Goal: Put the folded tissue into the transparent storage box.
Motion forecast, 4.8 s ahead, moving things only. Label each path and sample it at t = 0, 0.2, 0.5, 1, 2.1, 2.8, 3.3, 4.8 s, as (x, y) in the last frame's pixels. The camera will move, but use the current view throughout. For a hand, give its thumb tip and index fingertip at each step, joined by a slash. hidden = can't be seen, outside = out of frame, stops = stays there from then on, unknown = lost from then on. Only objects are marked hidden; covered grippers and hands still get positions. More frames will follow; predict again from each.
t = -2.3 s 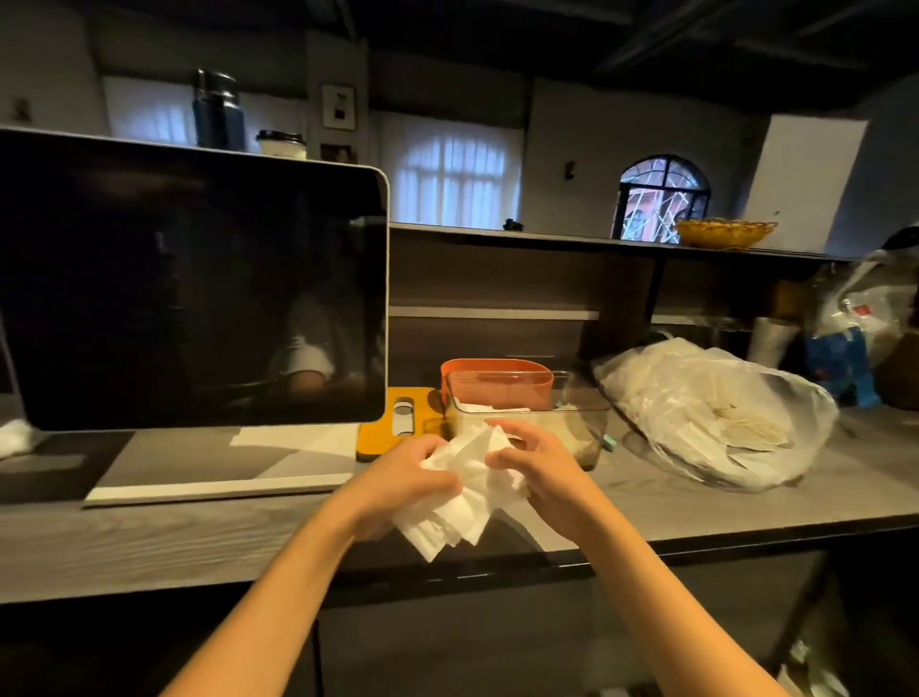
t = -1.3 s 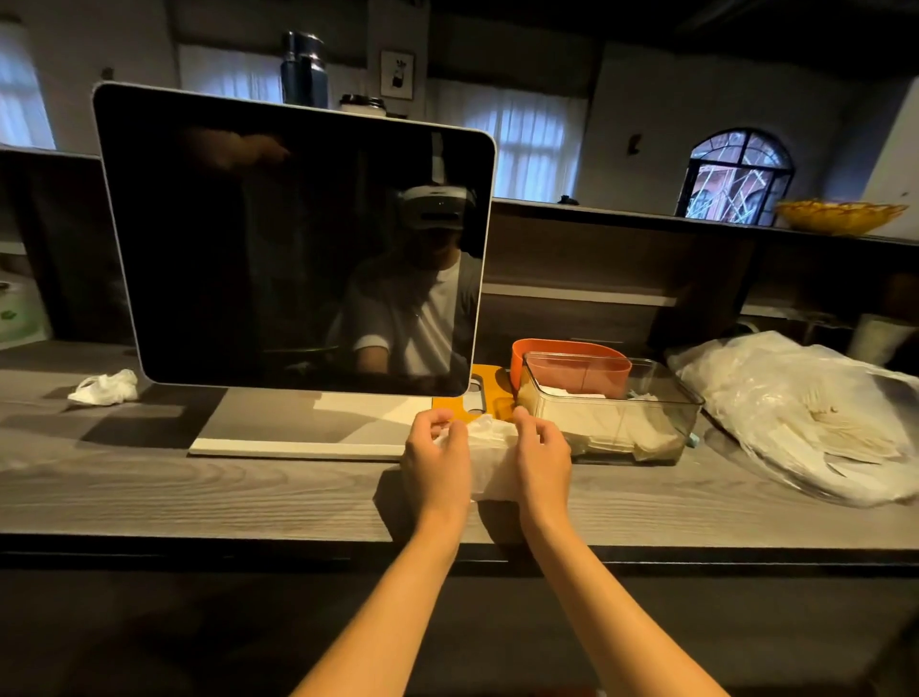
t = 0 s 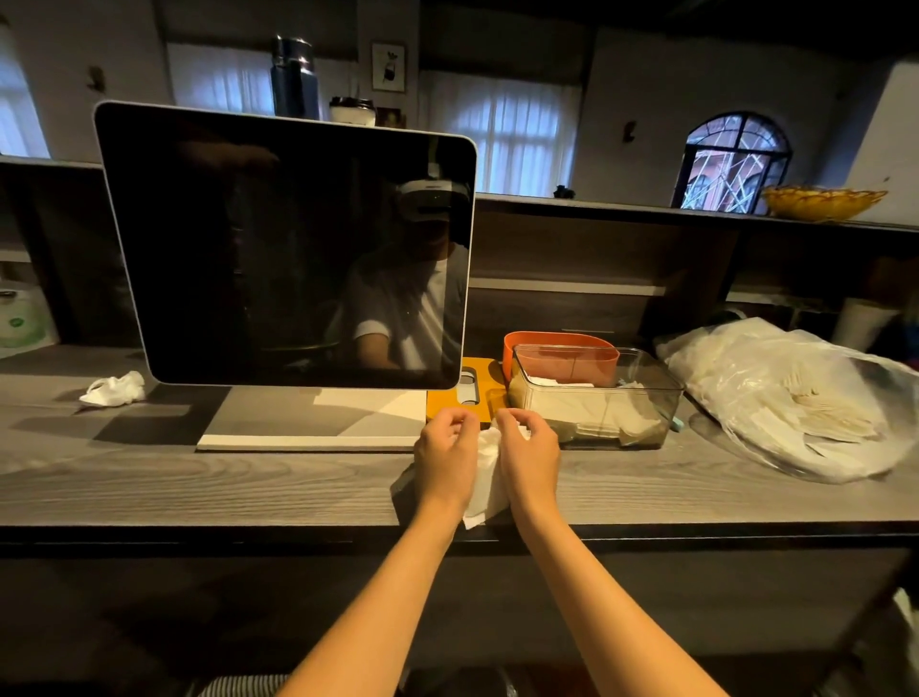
stack of white tissues: (487, 474) (496, 470) (494, 456) (511, 464) (525, 449) (536, 379) (575, 333) (537, 385)
left hand: (468, 411)/(476, 417) (487, 412)/(491, 422) (476, 440)/(470, 408) (482, 424)/(481, 400) (544, 400)/(525, 425) (524, 349)/(533, 351) (522, 299)/(530, 318) (506, 333)/(525, 341)
right hand: (502, 409)/(498, 411) (532, 402)/(516, 431) (529, 411)/(513, 420) (528, 420)/(524, 422) (536, 367)/(533, 409) (537, 337)/(536, 362) (578, 326)/(578, 327) (520, 331)/(524, 365)

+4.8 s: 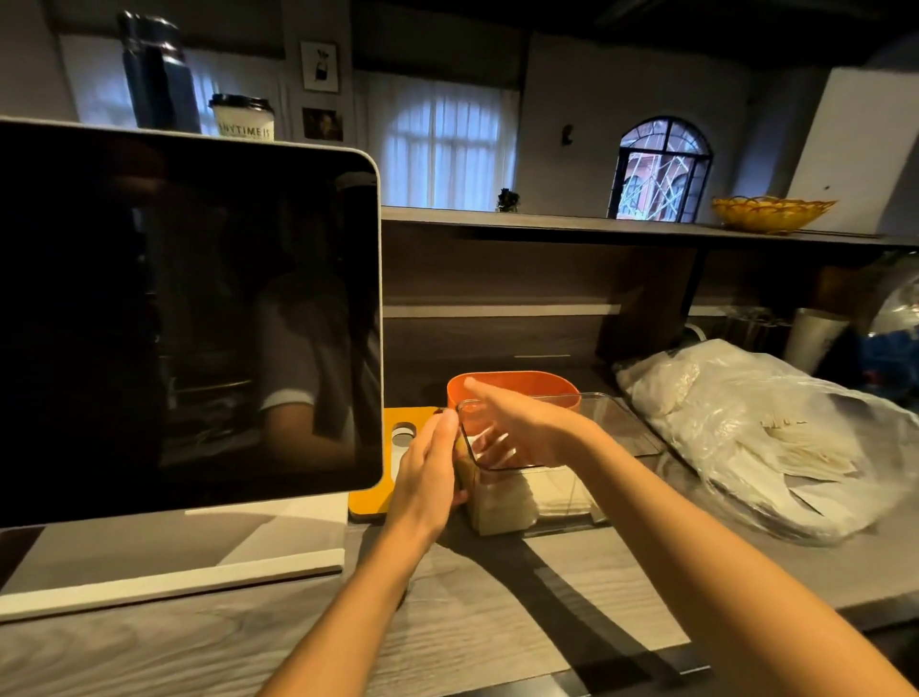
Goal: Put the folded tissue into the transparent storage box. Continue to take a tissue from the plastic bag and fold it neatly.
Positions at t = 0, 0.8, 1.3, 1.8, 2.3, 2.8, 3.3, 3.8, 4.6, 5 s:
stack of white tissues: hidden hidden hidden hidden (796, 446) (825, 430) (769, 440) (625, 441) (407, 525) (383, 564)
left hand: (444, 404)/(470, 406) (772, 407)/(796, 392) (822, 403)/(812, 400) (776, 420)/(763, 406) (768, 418)/(754, 407) (772, 399)/(782, 397) (728, 394)/(765, 404) (635, 424)/(625, 408) (392, 500)/(412, 487) (375, 555)/(391, 523)
right hand: (464, 391)/(473, 423) (833, 387)/(796, 386) (837, 410)/(802, 419) (780, 438)/(782, 424) (788, 445)/(800, 464) (846, 404)/(841, 437) (783, 396)/(764, 401) (681, 386)/(631, 399) (436, 447)/(433, 447) (405, 490)/(402, 465)

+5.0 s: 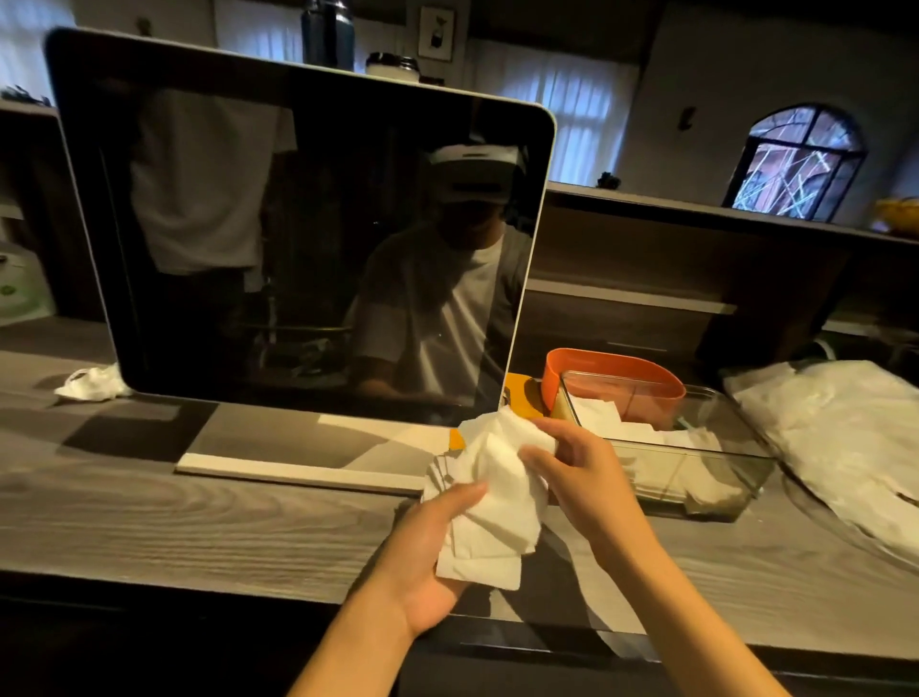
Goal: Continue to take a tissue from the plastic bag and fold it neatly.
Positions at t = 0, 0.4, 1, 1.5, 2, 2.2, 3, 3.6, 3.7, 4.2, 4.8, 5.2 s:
stack of white tissues: (491, 499) (508, 501) (524, 526) (534, 534) (525, 531) (520, 534) (529, 540) (532, 537) (526, 545) (525, 546) (528, 534) (513, 527)
left hand: (491, 487)/(498, 466) (480, 482)/(501, 470) (514, 491)/(538, 478) (479, 468)/(529, 477) (496, 482)/(545, 487) (531, 504)/(540, 486) (513, 490)/(539, 489) (536, 529)/(554, 513) (528, 521)/(550, 502) (541, 517)/(554, 507) (504, 492)/(541, 495) (509, 486)/(533, 479)
right hand: (517, 439)/(517, 416) (544, 452)/(564, 424) (540, 472)/(557, 438) (556, 502)/(555, 447) (548, 460)/(554, 420) (529, 472)/(549, 425) (543, 459)/(550, 450) (608, 429)/(609, 421) (647, 411)/(639, 404) (544, 438)/(546, 419) (620, 423)/(617, 416) (515, 427)/(519, 423)

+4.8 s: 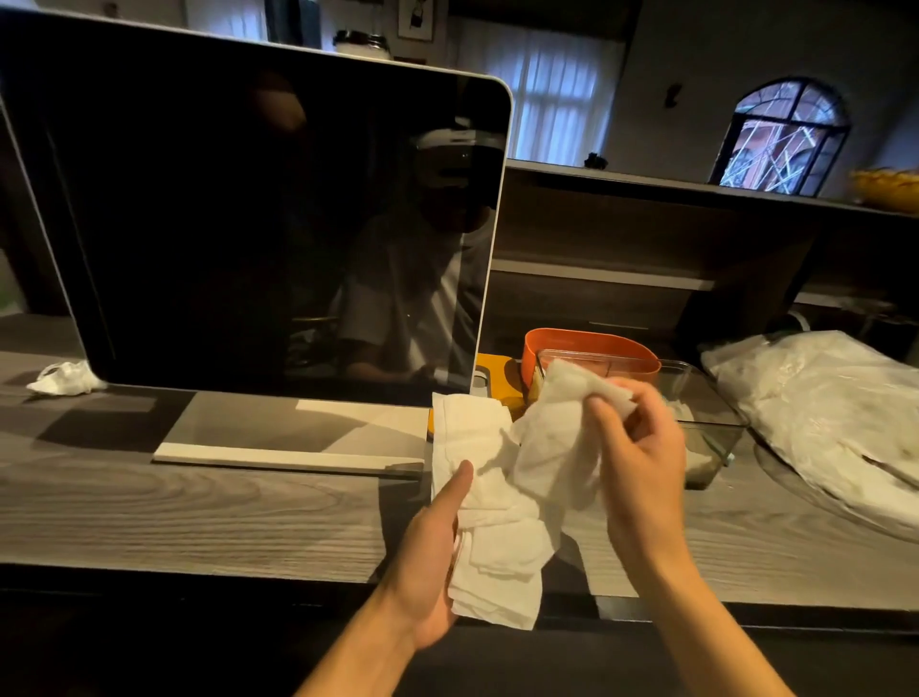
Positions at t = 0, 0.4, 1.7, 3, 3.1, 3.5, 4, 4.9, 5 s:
stack of white tissues: (498, 506) (484, 499) (532, 492) (544, 508) (549, 517) (541, 489) (536, 492) (537, 525) (539, 526)
left hand: (474, 466)/(513, 469) (478, 460)/(505, 454) (486, 452)/(472, 405) (539, 474)/(524, 443) (534, 479)/(532, 464) (512, 478)/(514, 454) (514, 441)/(517, 438) (522, 452)/(527, 481) (522, 460)/(528, 476)
right hand: (586, 395)/(583, 388) (485, 403)/(489, 399) (573, 458)/(567, 449) (526, 474)/(529, 456) (526, 487)/(530, 456) (552, 494)/(557, 462) (553, 452)/(570, 433) (558, 454)/(548, 478) (571, 454)/(556, 492)

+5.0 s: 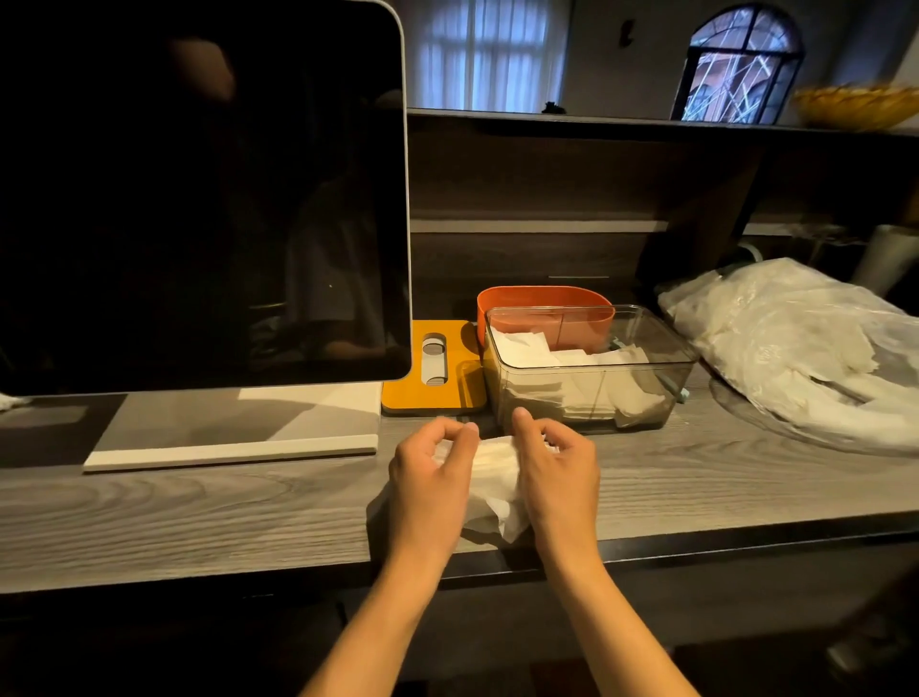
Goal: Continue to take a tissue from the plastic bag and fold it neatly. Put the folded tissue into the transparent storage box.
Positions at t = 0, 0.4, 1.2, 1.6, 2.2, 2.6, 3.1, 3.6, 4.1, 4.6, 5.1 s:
stack of white tissues: (494, 486) (494, 493) (524, 434) (537, 364) (627, 305) (584, 329) (567, 351) stops
left hand: (471, 423)/(479, 438) (473, 412)/(477, 456) (517, 425)/(507, 414) (540, 357)/(536, 344) (632, 282)/(623, 289) (580, 315)/(569, 336) (569, 274)/(540, 295) (560, 260)/(532, 293) (682, 217)/(708, 225) (878, 336)/(876, 336) (769, 332)/(754, 335)
right hand: (520, 411)/(507, 450) (512, 407)/(488, 440) (545, 388)/(540, 354) (608, 290)/(573, 312) (645, 273)/(633, 277) (592, 317)/(600, 319) (574, 312)/(587, 324) (568, 282)/(570, 325) (769, 220)/(715, 243) outside (800, 346)/(792, 369)

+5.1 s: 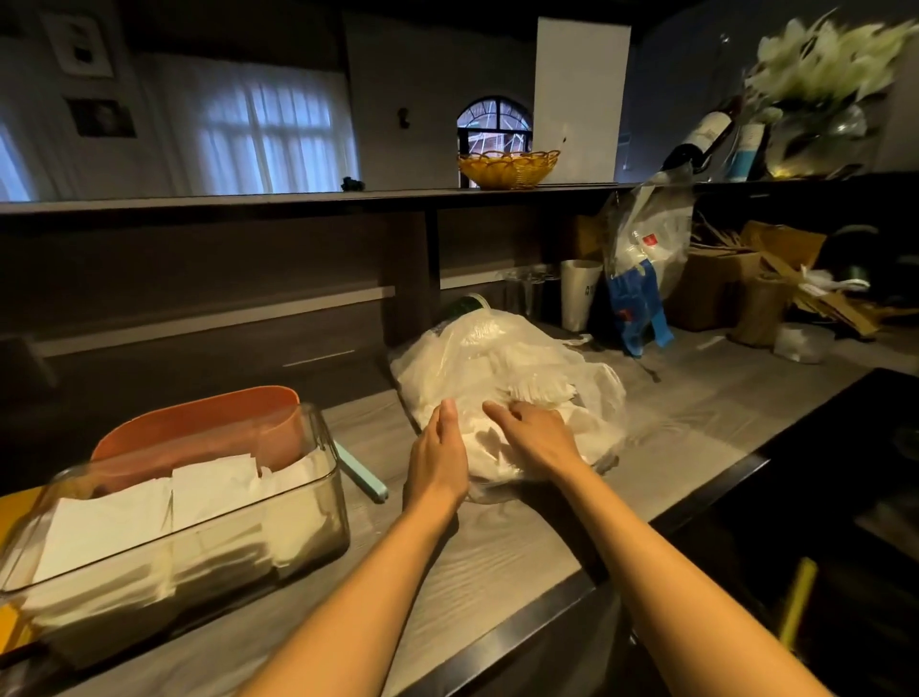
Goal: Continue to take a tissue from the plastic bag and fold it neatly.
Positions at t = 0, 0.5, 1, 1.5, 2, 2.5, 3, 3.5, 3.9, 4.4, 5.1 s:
bunch of white tissues: hidden (512, 422) (521, 406) (519, 411) (506, 371) (439, 404) (426, 431) (426, 442) (433, 418) (435, 440) (461, 457)
left hand: (443, 396)/(450, 395) (440, 391)/(450, 391) (453, 403)/(470, 389) (460, 413)/(489, 417) (453, 408)/(480, 431) (370, 419)/(446, 426) (428, 433)/(423, 428) (417, 439)/(415, 426) (394, 428)/(420, 420) (427, 431)/(415, 419) (432, 432)/(431, 413)
right hand: (481, 401)/(501, 416) (487, 411)/(507, 416) (518, 402)/(547, 364) (521, 402)/(529, 383) (531, 353)/(530, 343) (471, 388)/(465, 386) (455, 415)/(441, 434) (507, 383)/(502, 407) (431, 360)/(439, 324) (452, 416)/(447, 393) (488, 411)/(475, 394)

